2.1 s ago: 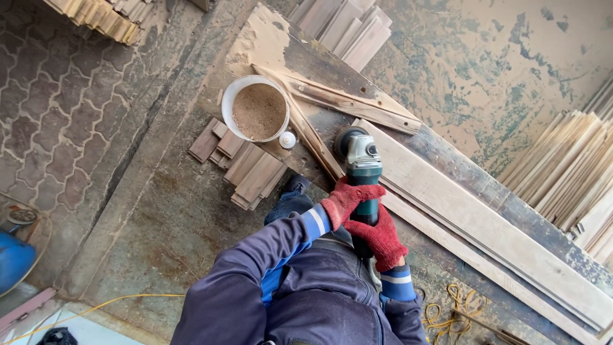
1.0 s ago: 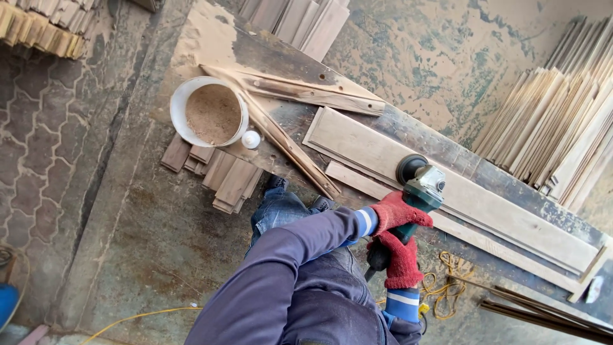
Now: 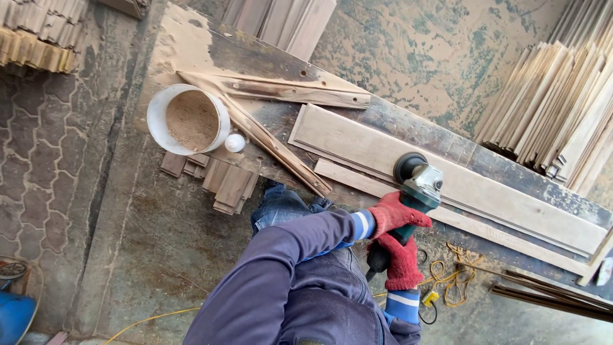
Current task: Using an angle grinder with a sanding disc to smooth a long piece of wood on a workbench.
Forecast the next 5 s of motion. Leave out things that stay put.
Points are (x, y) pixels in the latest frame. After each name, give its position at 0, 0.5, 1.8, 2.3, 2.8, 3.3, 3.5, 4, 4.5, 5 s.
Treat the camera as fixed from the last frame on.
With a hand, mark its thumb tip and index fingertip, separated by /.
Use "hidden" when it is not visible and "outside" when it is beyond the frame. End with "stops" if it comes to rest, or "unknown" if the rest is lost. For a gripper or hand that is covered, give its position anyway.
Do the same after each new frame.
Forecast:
teal and silver angle grinder: (416, 200) (387, 196) (404, 201) (333, 164) (389, 174) (417, 191) (388, 180) (323, 170) (400, 194) (344, 176)
left hand: (430, 224)/(417, 203) (403, 215)/(393, 195) (412, 223)/(407, 205) (355, 177)/(344, 168) (412, 195)/(398, 178) (436, 213)/(420, 192) (410, 201)/(395, 181) (344, 182)/(335, 173) (413, 214)/(401, 194) (363, 189)/(352, 181)
right hand: (373, 235)/(387, 230) (352, 234)/(366, 223) (372, 241)/(378, 230) (308, 215)/(327, 199) (351, 222)/(366, 214) (372, 225)/(386, 221) (348, 224)/(363, 215) (301, 221)/(319, 203) (356, 231)/(370, 224) (321, 228)/(337, 211)

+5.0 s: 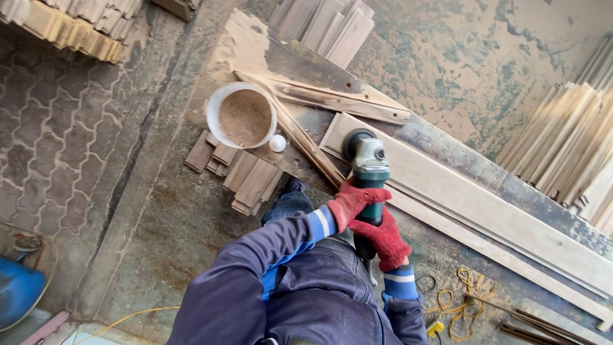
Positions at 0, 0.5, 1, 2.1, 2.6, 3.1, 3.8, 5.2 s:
teal and silver angle grinder: (370, 178) (404, 197) (367, 178) (412, 208) (336, 163) (432, 198) (451, 206) (425, 191)
left hand: (389, 191)/(376, 184) (417, 217)/(408, 200) (387, 194)/(373, 182) (424, 231)/(417, 216) (351, 175)/(340, 166) (447, 216)/(435, 204) (470, 225)/(452, 208) (448, 207)/(430, 195)
right hand: (345, 226)/(360, 212) (374, 238)/(384, 228) (342, 224)/(358, 209) (382, 249)/(388, 237) (316, 210)/(334, 192) (398, 227)/(410, 221) (419, 236)/(429, 233) (403, 236)/(411, 231)

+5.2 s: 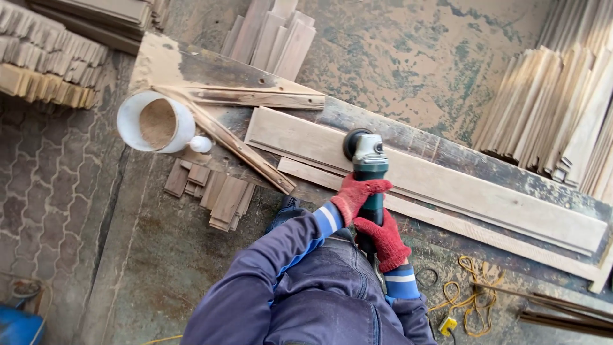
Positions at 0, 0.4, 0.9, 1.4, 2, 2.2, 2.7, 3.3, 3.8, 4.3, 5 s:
teal and silver angle grinder: (370, 173) (358, 177) (347, 182) (390, 191) (405, 198) (379, 189) (296, 165) (395, 181) (430, 197) (343, 164) (357, 170)
left hand: (391, 185)/(378, 177) (381, 189)/(370, 183) (375, 191)/(362, 185) (408, 206)/(395, 193) (425, 216)/(408, 199) (398, 204)/(384, 190) (317, 169)/(308, 169) (416, 196)/(404, 184) (445, 211)/(438, 201) (363, 173)/(352, 166) (377, 182)/(366, 171)
right hand: (352, 221)/(365, 216) (344, 226)/(359, 219) (339, 231)/(354, 219) (362, 235)/(373, 230) (368, 236)/(379, 235) (349, 234)/(363, 229) (288, 215)/(307, 199) (370, 227)/(382, 221) (404, 239)/(403, 233) (322, 216)/(338, 207) (331, 218)/(344, 215)

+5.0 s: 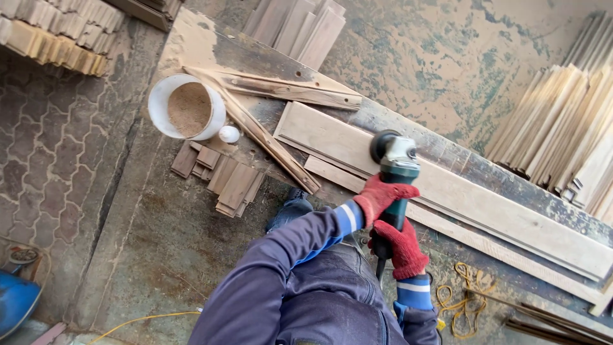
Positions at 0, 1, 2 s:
teal and silver angle grinder: (397, 177) (394, 191) (370, 180)
left hand: (417, 191)/(402, 179) (413, 202)/(399, 188) (390, 188)/(380, 183)
right hand: (367, 223)/(378, 220) (362, 233)/(375, 229) (351, 225)/(365, 214)

